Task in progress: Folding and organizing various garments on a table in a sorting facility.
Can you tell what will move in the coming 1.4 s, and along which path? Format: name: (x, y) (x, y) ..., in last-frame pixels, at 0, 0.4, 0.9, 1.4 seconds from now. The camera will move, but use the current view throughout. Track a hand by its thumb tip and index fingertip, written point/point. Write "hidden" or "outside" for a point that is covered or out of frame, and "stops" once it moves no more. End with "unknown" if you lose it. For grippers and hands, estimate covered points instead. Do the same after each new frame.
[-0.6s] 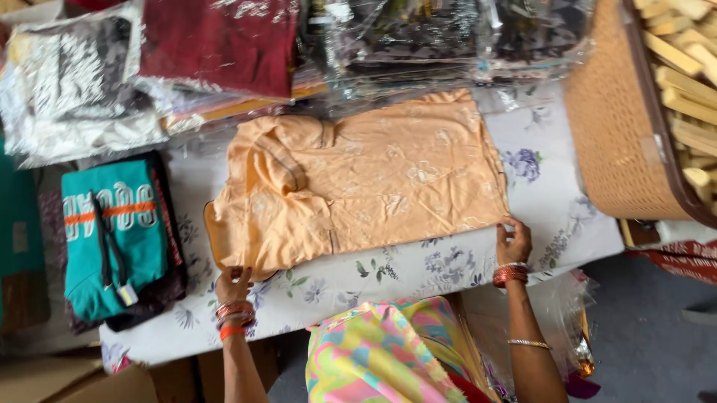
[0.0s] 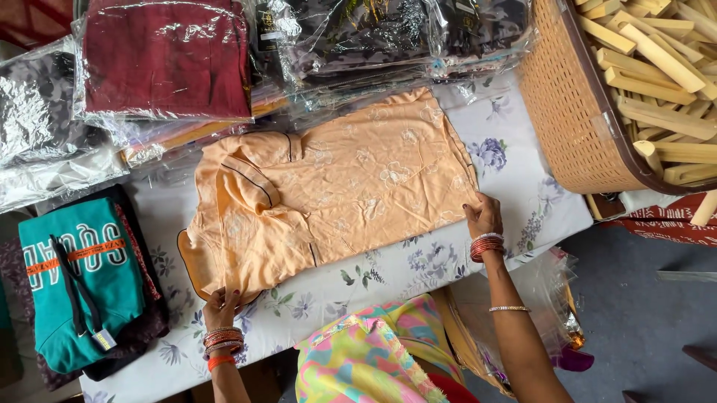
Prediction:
right hand: (465, 207)/(477, 193) (469, 209)/(464, 195) (453, 174)/(462, 153) (443, 169)/(450, 152)

